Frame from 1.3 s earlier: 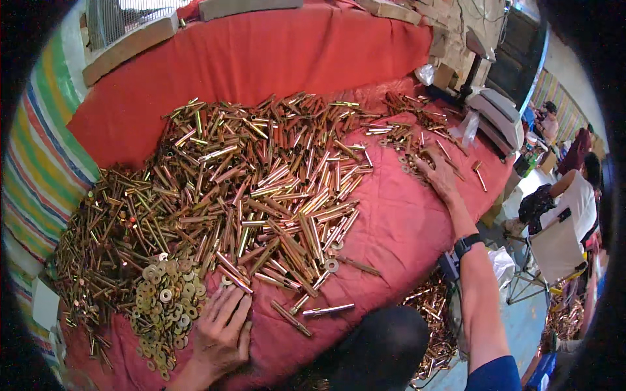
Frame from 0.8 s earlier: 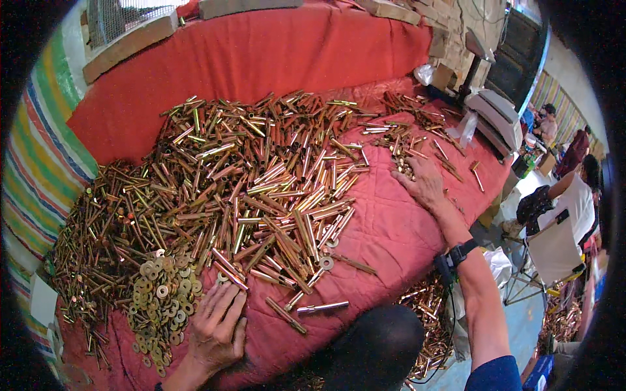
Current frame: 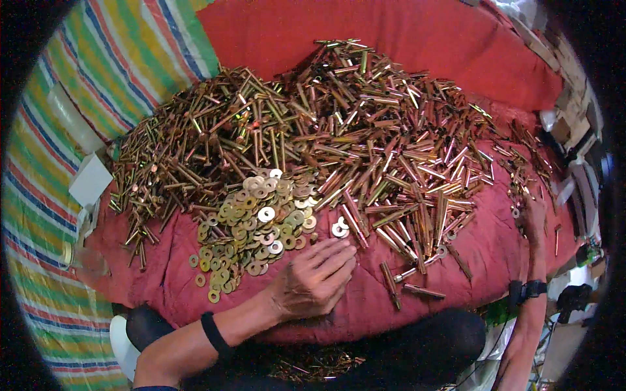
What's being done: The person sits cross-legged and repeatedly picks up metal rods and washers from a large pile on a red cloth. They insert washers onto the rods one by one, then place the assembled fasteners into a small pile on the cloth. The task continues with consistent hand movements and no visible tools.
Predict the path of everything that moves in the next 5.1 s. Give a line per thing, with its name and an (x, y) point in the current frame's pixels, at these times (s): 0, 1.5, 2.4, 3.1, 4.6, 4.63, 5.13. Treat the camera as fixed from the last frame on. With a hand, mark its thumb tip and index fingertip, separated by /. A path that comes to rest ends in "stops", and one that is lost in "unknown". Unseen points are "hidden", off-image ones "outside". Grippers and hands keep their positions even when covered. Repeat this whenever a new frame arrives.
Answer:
handful of brass nuts and washers: (517, 191) (515, 208) (515, 208) (507, 199) (502, 203) (502, 203) (492, 208)
left hand: (344, 277)/(354, 257) (338, 269)/(318, 212) unknown
right hand: (524, 192)/(522, 194) (522, 231)/(545, 214) (534, 233)/(540, 232) (512, 195)/(514, 183) (517, 213)/(513, 198) (517, 211)/(513, 197) (486, 203)/(484, 184)

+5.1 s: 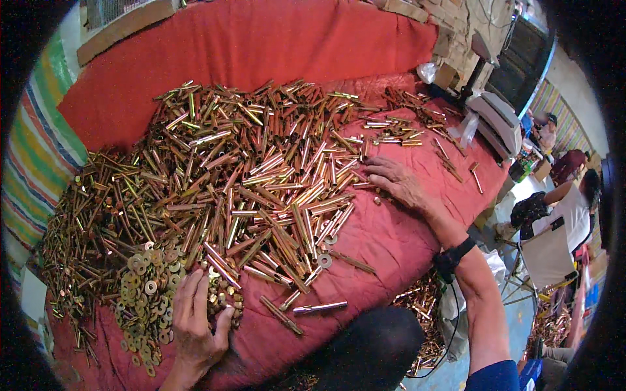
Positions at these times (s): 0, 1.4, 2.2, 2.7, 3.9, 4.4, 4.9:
handful of brass nuts and washers: (379, 188) (407, 190) (201, 267) (212, 281) hidden hidden hidden
left hand: (226, 311)/(202, 276) (233, 310)/(205, 276) (233, 305)/(177, 267) (229, 309)/(188, 269) (224, 310)/(198, 277) (223, 310)/(198, 277) (235, 316)/(193, 275)
right hand: (371, 185)/(364, 167) (399, 166)/(404, 177) (186, 268)/(205, 265) (399, 134)/(386, 136) (364, 183)/(377, 178) (377, 189)/(384, 187) (355, 186)/(359, 196)

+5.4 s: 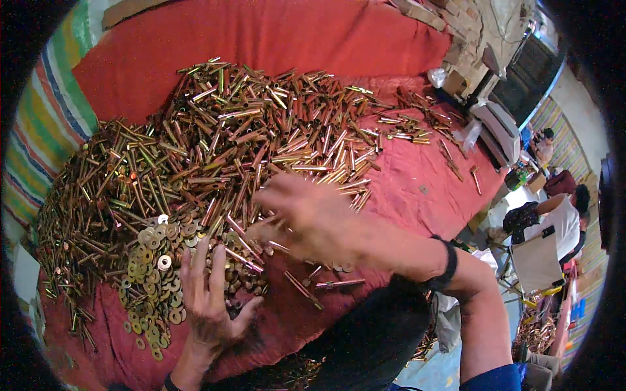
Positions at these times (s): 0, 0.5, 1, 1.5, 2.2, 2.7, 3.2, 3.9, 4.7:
long brass hex bolt: hidden hidden hidden hidden hidden hidden (99, 295) (190, 334) (163, 348)
left hand: (258, 296)/(217, 247) (270, 300)/(263, 264) (267, 296)/(267, 274) (239, 281)/(238, 257) (87, 307)/(84, 297) (99, 307)/(97, 298) (102, 302)/(101, 302) (191, 340)/(191, 330) (155, 334)/(163, 323)
right hand: (265, 230)/(272, 203) (427, 191)/(430, 185) (324, 217)/(326, 201) (321, 230)/(315, 200) (267, 263)/(237, 222) (254, 376)/(246, 366) (254, 361)/(246, 346) (245, 312)/(240, 300) (206, 319)/(185, 303)

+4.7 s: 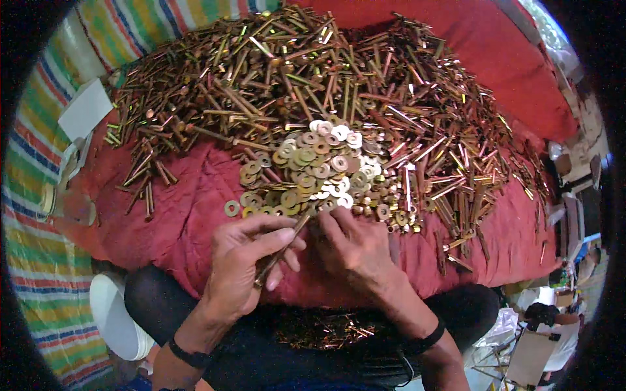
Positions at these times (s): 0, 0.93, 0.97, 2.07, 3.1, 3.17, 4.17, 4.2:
long brass hex bolt: (282, 250) (317, 257) (317, 257) (324, 273) (337, 267) (337, 265) (346, 276) (345, 276)
copper-colored anchor sleeve: hidden (365, 261) (365, 264) (364, 271) (313, 264) (314, 263) hidden hidden
left hand: (286, 231)/(296, 224) (314, 266)/(332, 254) (314, 267)/(332, 255) (323, 276)/(318, 267) (335, 268)/(339, 263) (334, 267)/(338, 262) (342, 273)/(340, 283) (342, 274)/(340, 286)
right hand: (329, 238)/(321, 212) (350, 255)/(344, 231) (350, 257)/(345, 233) (365, 280)/(353, 256) (392, 253)/(394, 241) (386, 256)/(388, 242) (369, 283)/(370, 262) (369, 284)/(369, 264)

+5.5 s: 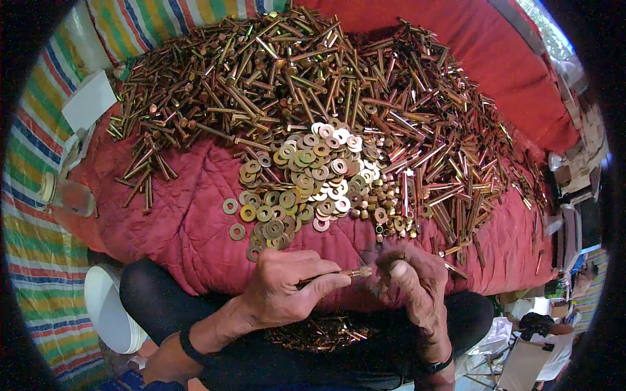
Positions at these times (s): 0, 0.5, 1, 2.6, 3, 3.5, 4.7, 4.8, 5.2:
long brass hex bolt: (215, 132) (215, 132) (215, 132) (243, 153) (249, 170) (326, 237) (346, 245) (346, 245) (343, 253)
copper-colored anchor sleeve: hidden hidden hidden hidden hidden (379, 231) (398, 234) (399, 232) (405, 232)
flat brass washer: hidden hidden hidden hidden hidden (362, 227) (351, 245) (351, 246) (349, 251)
left hand: (342, 283)/(339, 274) (346, 287)/(344, 278) (344, 285)/(343, 278) (224, 166)/(235, 145) (241, 180)/(240, 171) (310, 248)/(313, 241) (327, 254)/(331, 251) stops
right hand: (386, 266)/(381, 263) (364, 289)/(370, 274) (358, 288)/(366, 268) (342, 244)/(343, 231) (336, 231)/(334, 217) (365, 235)/(367, 229) (412, 200)/(387, 215) (412, 201)/(390, 213) (396, 217)/(409, 199)

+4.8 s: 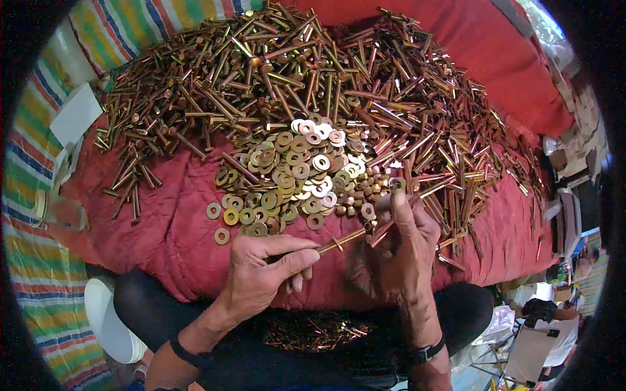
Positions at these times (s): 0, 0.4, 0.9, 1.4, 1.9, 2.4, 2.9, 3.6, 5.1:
long brass hex bolt: (331, 244) (327, 253) (299, 283) (299, 245) (331, 251) (300, 217) (316, 220) (321, 256) (330, 276)
copper-colored anchor sleeve: (387, 228) (394, 228) (322, 275) (330, 261) (335, 249) hidden hidden hidden hidden
flat brass washer: (338, 244) (335, 250) (285, 289) hidden hidden hidden hidden hidden hidden
small brass cone nut: hidden hidden hidden hidden hidden hidden hidden (363, 255) (351, 271)
left hand: (313, 255)/(318, 251) (310, 258)/(317, 256) (292, 228)/(326, 247) (316, 222)/(324, 206) (322, 250)/(329, 232) (301, 227)/(308, 206) (318, 237)/(321, 212) (319, 260)/(323, 258) (324, 279)/(327, 277)
right hand: (399, 194)/(378, 208) (383, 213)/(397, 193) (321, 266)/(331, 220) (372, 233)/(366, 230) (364, 244)/(377, 238) (366, 246)/(373, 234) (370, 246)/(375, 232) (360, 264)/(361, 249) (358, 278)/(363, 258)

